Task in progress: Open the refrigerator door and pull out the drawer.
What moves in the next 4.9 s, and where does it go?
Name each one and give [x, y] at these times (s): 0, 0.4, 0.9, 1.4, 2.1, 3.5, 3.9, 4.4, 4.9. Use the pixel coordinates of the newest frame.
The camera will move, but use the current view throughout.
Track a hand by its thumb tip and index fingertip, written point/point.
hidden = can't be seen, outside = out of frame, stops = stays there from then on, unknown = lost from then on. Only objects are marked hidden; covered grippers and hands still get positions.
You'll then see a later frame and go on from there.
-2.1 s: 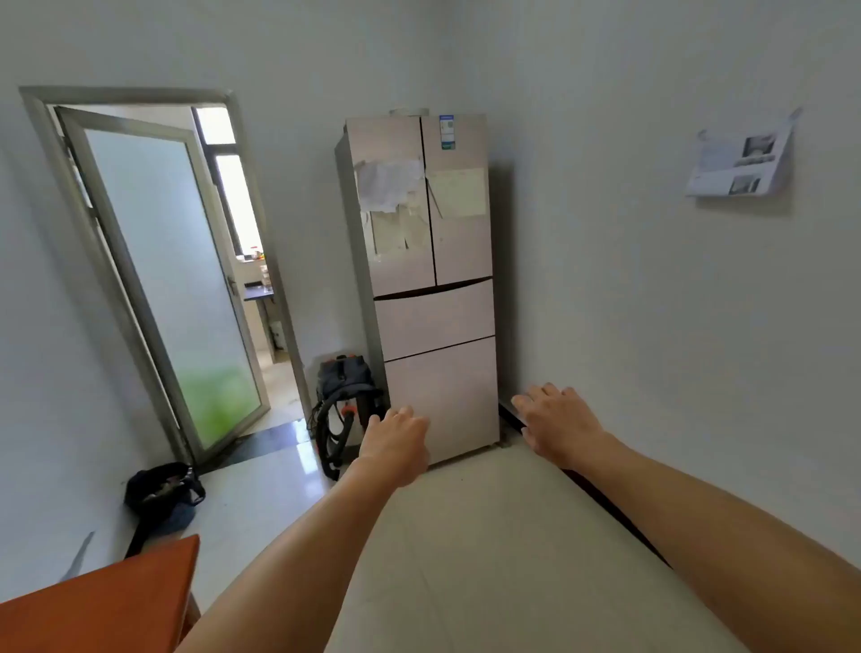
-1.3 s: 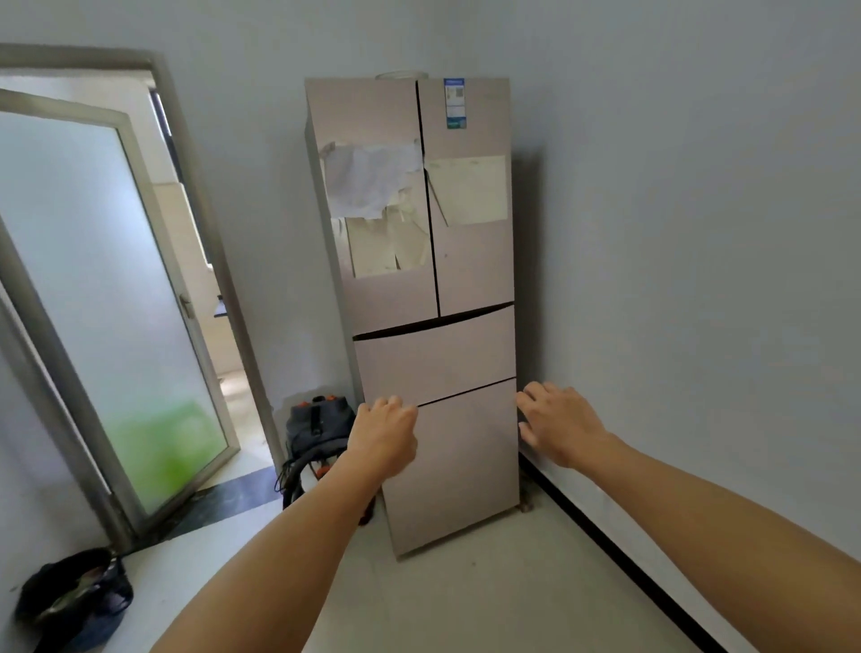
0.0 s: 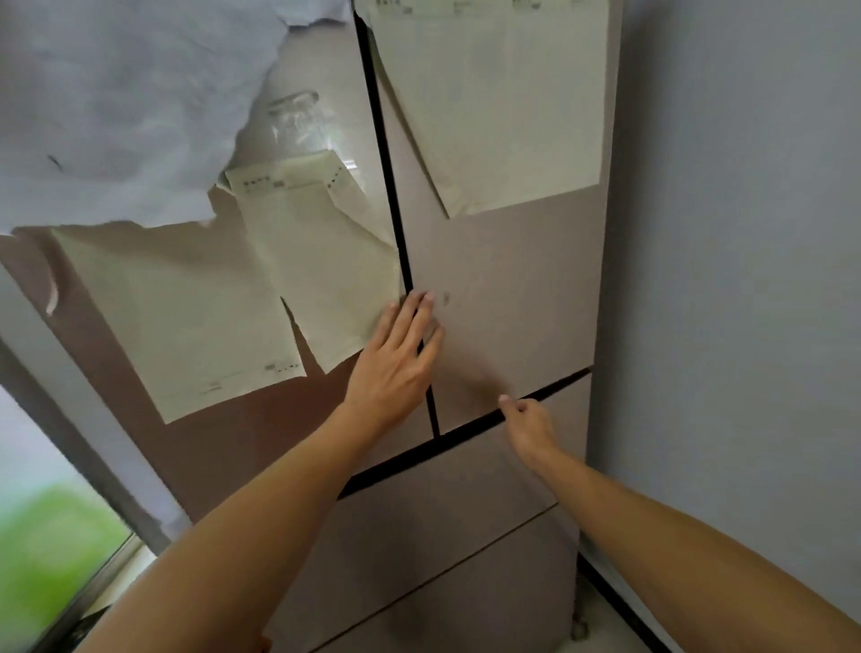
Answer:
right upper refrigerator door with blue label: [495, 148] [497, 176] [531, 176] [674, 139] [794, 51] [616, 285] stops
left upper refrigerator door with torn papers: [229, 215] [229, 215] [229, 215] [229, 215] [229, 215] [229, 215] [242, 246] [244, 243] [49, 292]
left hand: [418, 357]/[431, 324] [423, 346]/[441, 316] [515, 384]/[519, 349] [597, 363]/[580, 320] [698, 195]/[663, 174] [340, 476]/[363, 487] [321, 460]/[358, 461] [339, 492]/[358, 489] outside
right hand: [503, 397]/[507, 418] [507, 386]/[485, 399] [543, 406]/[522, 417] [696, 415]/[673, 432] [681, 375]/[678, 370] [412, 321]/[414, 288] [390, 312]/[398, 282] [394, 391]/[413, 310] [421, 446]/[408, 431]

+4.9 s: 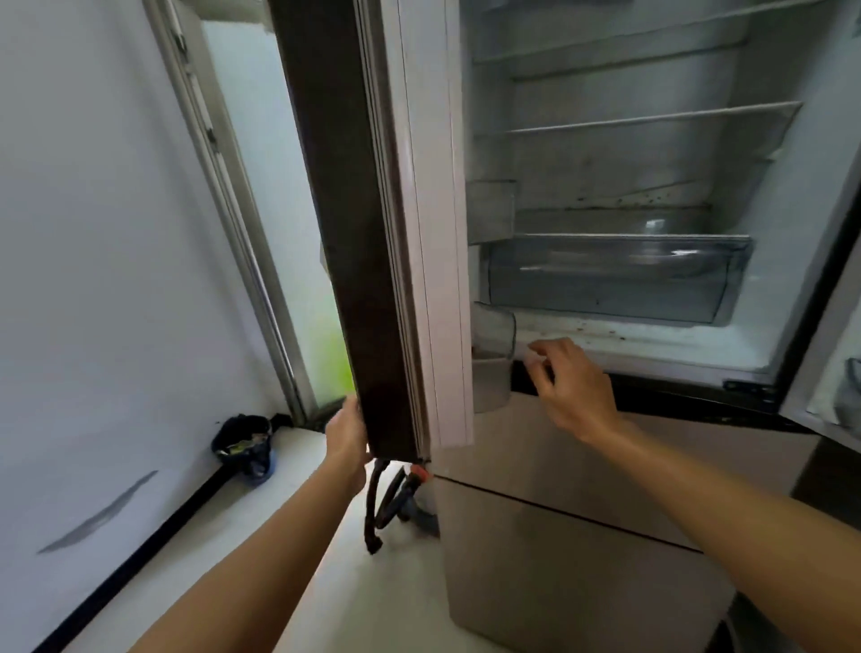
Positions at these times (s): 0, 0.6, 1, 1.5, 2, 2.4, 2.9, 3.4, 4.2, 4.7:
left upper refrigerator door with torn papers: [390, 189] [340, 183] [341, 189] [334, 192] stops
clear plastic refrigerator drawer: [612, 279] [612, 279] [612, 279] [612, 279] [612, 279] [584, 254] [590, 275] [585, 307] [580, 310] [633, 311]
left hand: [357, 394]/[377, 403] [282, 333]/[251, 298] [265, 325]/[247, 296] [441, 311]/[443, 299] [520, 264]/[522, 244] [513, 263]/[523, 248] [507, 261]/[517, 255] [499, 280]/[510, 274] [514, 284]/[515, 263] [455, 337]/[452, 326]
right hand: [529, 353]/[531, 346] [360, 362]/[379, 366] [338, 366]/[351, 352] [521, 312]/[531, 300] [633, 264]/[633, 234] [657, 268]/[645, 241] [674, 286]/[659, 268] [672, 290]/[657, 284] [672, 289]/[663, 272] [555, 311]/[550, 288]

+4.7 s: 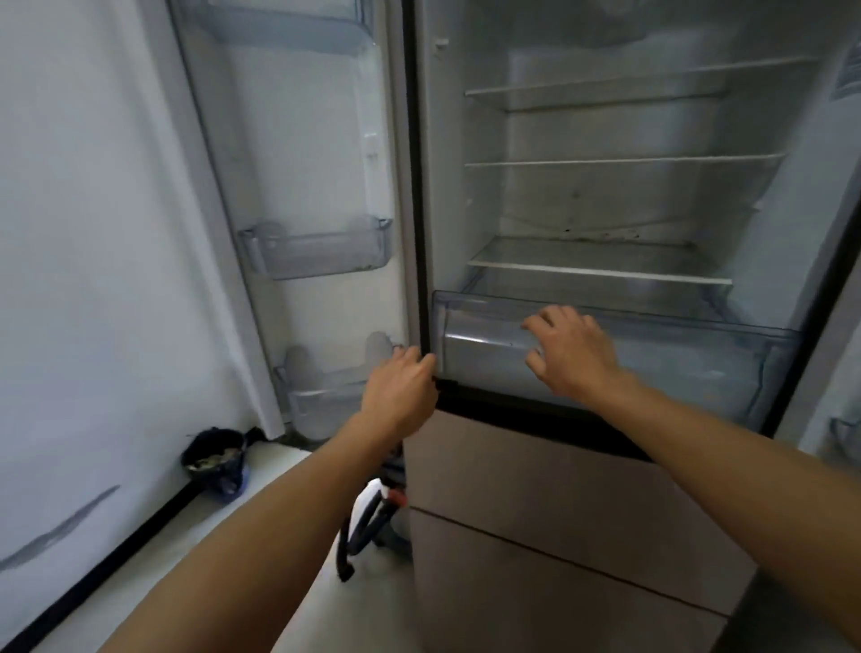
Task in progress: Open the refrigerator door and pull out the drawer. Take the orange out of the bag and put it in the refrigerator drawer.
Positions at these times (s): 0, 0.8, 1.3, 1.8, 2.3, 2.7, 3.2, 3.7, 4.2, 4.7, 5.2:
right hand: [533, 356]/[529, 331] outside unknown

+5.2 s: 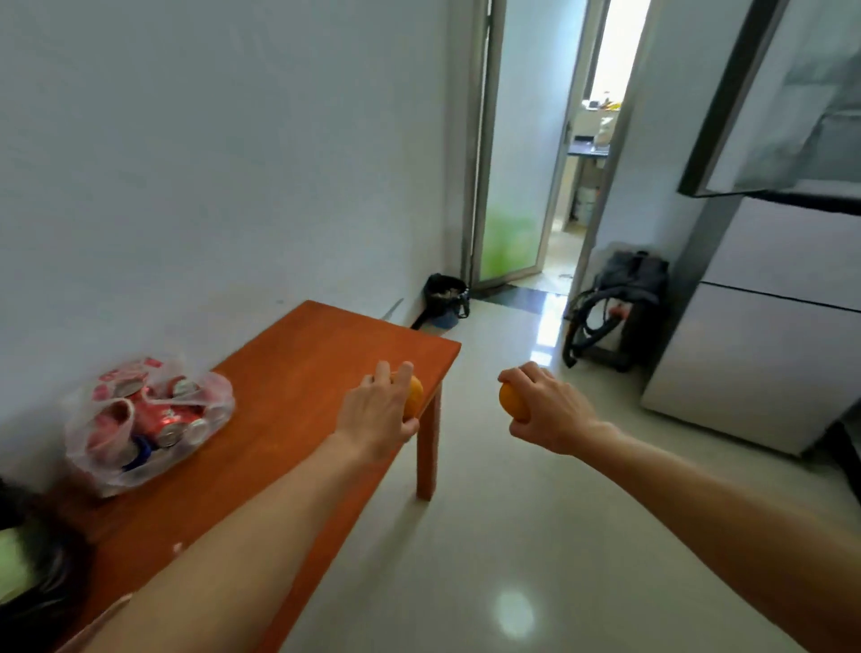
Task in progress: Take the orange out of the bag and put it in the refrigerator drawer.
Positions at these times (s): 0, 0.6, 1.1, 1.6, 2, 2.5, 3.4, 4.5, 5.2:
orange: [410, 396] [678, 278] [845, 239] outside outside outside outside outside hidden
orange: [513, 399] [777, 309] outside outside outside outside outside outside hidden
left hand: [420, 416]/[412, 363] [674, 296]/[690, 263] [843, 254]/outside outside outside outside outside [841, 196]/[830, 193] [737, 350]/[723, 353]
right hand: [512, 426]/[500, 377] [763, 325]/[768, 288] outside outside outside outside outside outside [732, 308]/[712, 304]

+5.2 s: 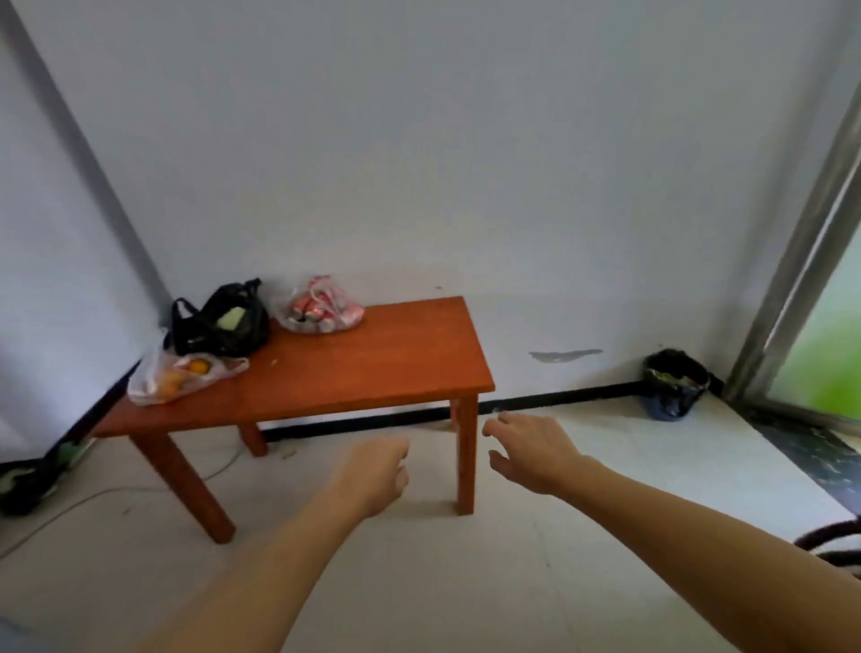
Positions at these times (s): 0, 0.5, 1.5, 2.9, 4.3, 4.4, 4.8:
orange: hidden hidden hidden [124, 385] [156, 346] [168, 354] [230, 411]
orange with a dark mark: hidden hidden hidden [145, 396] [179, 373] [190, 385] [249, 473]
translucent plastic bag of oranges: [178, 374] [178, 374] [135, 345] [121, 356] [52, 322] [52, 322] hidden
left hand: [408, 464]/[407, 460] [228, 420]/[232, 422] [125, 342]/[133, 341] [112, 381]/[121, 384] [148, 356]/[170, 335] [159, 364]/[182, 343] [215, 424]/[245, 405]
right hand: [481, 445]/[480, 429] [294, 390]/[295, 381] [172, 357]/[174, 356] [115, 388]/[152, 371] [155, 372]/[173, 359] [167, 384]/[187, 370] [220, 484]/[255, 450]

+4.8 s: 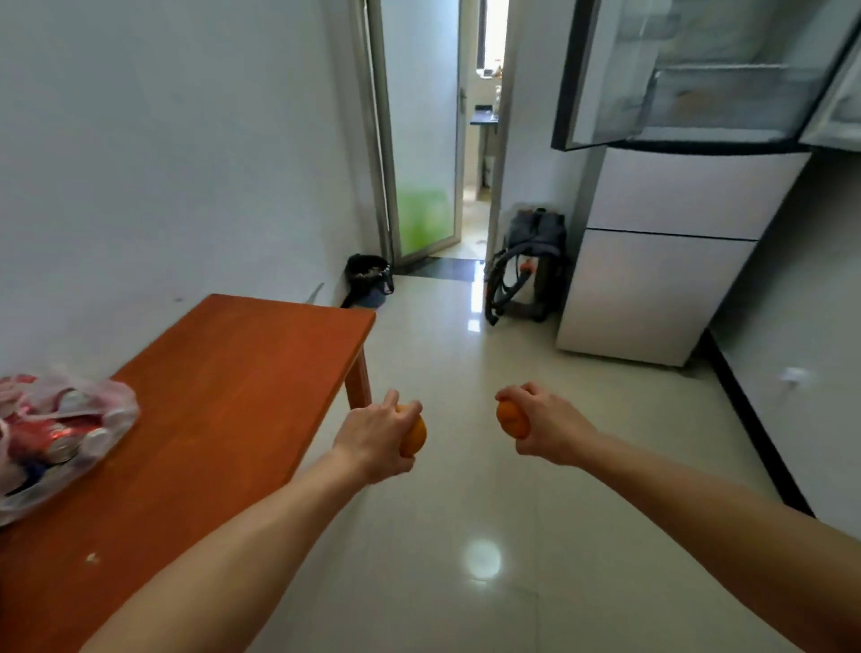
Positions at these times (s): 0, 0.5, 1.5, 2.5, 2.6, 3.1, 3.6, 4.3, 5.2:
orange: [410, 432] [588, 300] [726, 121] [688, 92] [681, 101] [676, 105] [680, 105] [680, 105] hidden
orange with a dark mark: [513, 416] [688, 301] [791, 123] [720, 90] [713, 100] [707, 103] [711, 102] [711, 102] hidden
left hand: [415, 458]/[417, 408] [587, 317]/[600, 285] [732, 131]/[737, 103] [690, 98]/[686, 87] [686, 105]/[679, 97] [679, 105]/[674, 99] [696, 67]/[691, 64] [663, 152]/[658, 149] [647, 378]/[634, 387]
right hand: [518, 446]/[498, 397] [677, 321]/[677, 285] [777, 138]/[784, 110] [721, 97]/[717, 88] [717, 105]/[710, 100] [714, 107]/[703, 99] [727, 59]/[725, 53] [692, 122]/[683, 120] [624, 306]/[598, 305]

